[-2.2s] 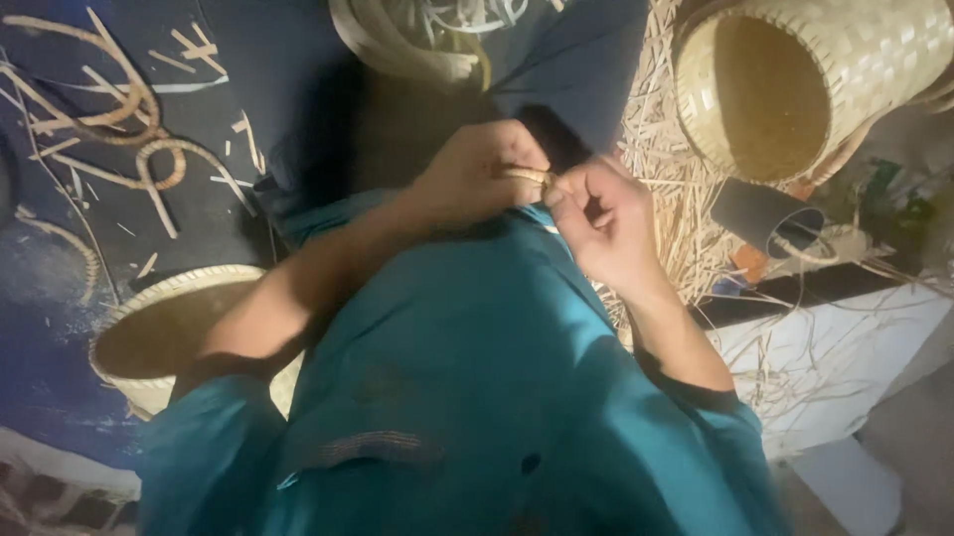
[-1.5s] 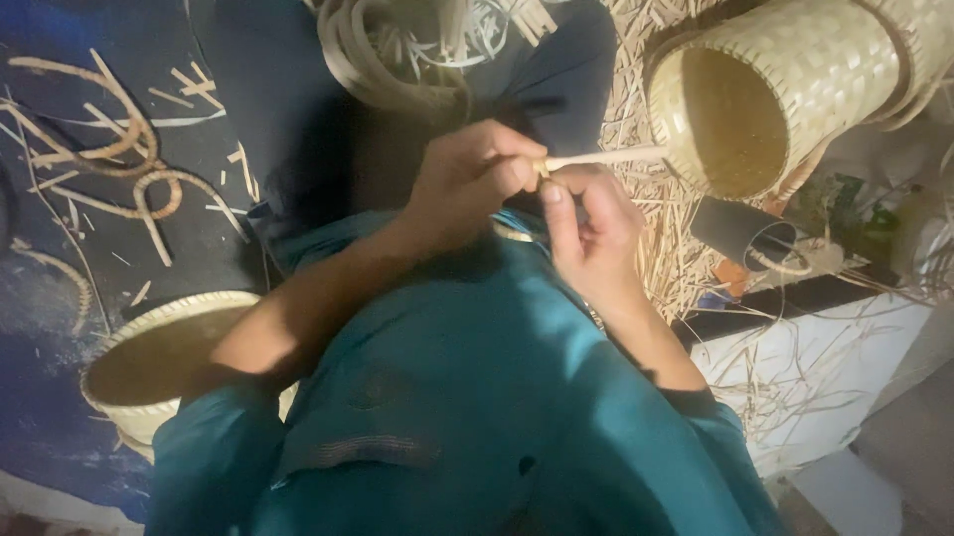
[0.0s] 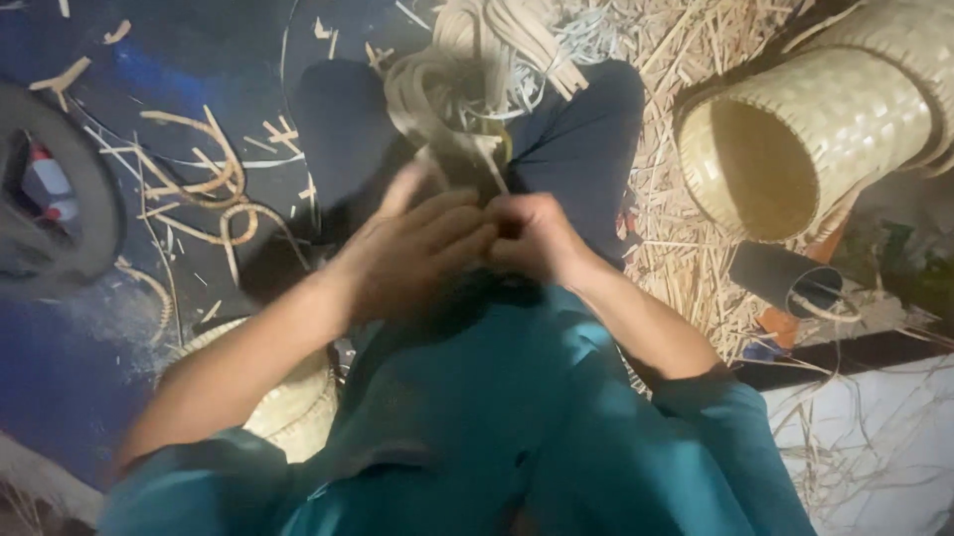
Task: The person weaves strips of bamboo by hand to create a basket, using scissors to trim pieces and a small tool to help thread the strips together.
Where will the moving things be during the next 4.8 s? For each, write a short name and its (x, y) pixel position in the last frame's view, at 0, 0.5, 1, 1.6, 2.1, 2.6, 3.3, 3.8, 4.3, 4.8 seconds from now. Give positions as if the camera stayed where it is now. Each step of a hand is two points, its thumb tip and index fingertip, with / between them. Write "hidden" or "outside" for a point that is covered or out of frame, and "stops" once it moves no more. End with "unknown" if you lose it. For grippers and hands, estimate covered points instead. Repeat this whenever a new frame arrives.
U-shaped bamboo handle with strip wrapping: (484, 186) (460, 241) (449, 276) (474, 258) (492, 274) (526, 206) (513, 242) (582, 209) (583, 185) (520, 195)
left hand: (460, 258)/(487, 235) (435, 289)/(453, 281) (384, 298)/(411, 279) (448, 318)/(470, 289) (464, 331)/(470, 314) (479, 193)/(482, 192) (454, 333)/(460, 316) (533, 255)/(534, 227) (571, 208)/(559, 167) (506, 199)/(515, 174)
right hand: (485, 248)/(486, 247) (471, 286)/(469, 278) (561, 231)/(554, 229) (493, 321)/(489, 318) (512, 326)/(540, 316) (531, 197)/(525, 208) (483, 345)/(503, 317) (550, 285)/(567, 277) (578, 204)/(562, 193) (527, 220)/(519, 220)

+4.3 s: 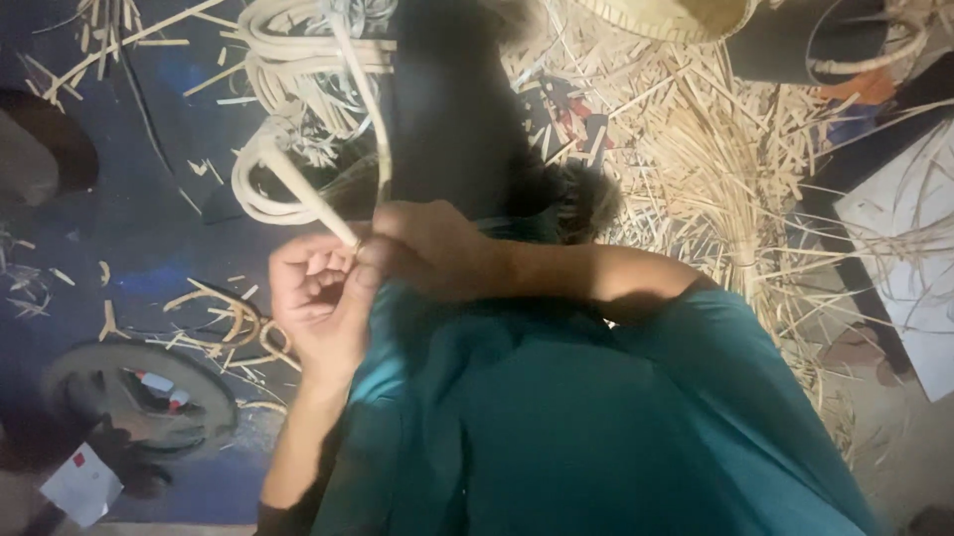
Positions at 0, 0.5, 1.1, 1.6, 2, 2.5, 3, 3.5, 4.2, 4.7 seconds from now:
U-shaped bamboo handle with strip wrapping: (373, 231) (349, 261) (192, 433) (177, 364) (147, 360) (154, 362) (132, 363) (130, 331) (180, 281) (196, 387)
yellow-handled scissors: (393, 135) (393, 135) (393, 135) (393, 135) (393, 135) (354, 167) (448, 99) (379, 214) (373, 226) (507, 129)
left hand: (372, 264)/(330, 240) (341, 272)/(329, 249) (158, 444)/(167, 425) (165, 385)/(154, 378) (149, 385)/(134, 377) (173, 381)/(154, 370) (152, 389)/(139, 382) (145, 352)/(127, 342) (197, 307)/(180, 300) (185, 398)/(150, 424)
right hand: (375, 255)/(365, 247) (366, 283)/(370, 278) (316, 177)/(312, 176) (330, 191)/(325, 180) (361, 168)/(354, 140) (326, 226)/(330, 195) (423, 170)/(436, 128) (362, 274)/(335, 238) (361, 259)/(359, 237) (499, 136)/(521, 114)

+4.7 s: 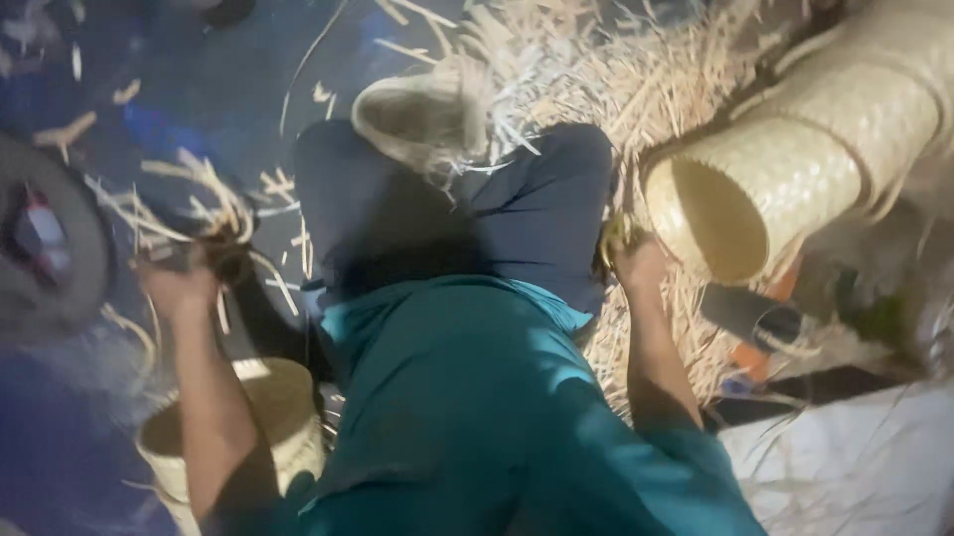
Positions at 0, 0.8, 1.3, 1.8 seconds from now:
yellow-handled scissors: (613, 235) (662, 249) stops
left hand: (205, 232)/(144, 229) (360, 228)/(318, 187) (396, 164)/(364, 131) (570, 182)/(572, 169)
right hand: (612, 235)/(633, 233) (947, 369)/outside (834, 351)/(883, 351) (882, 338)/(889, 336)

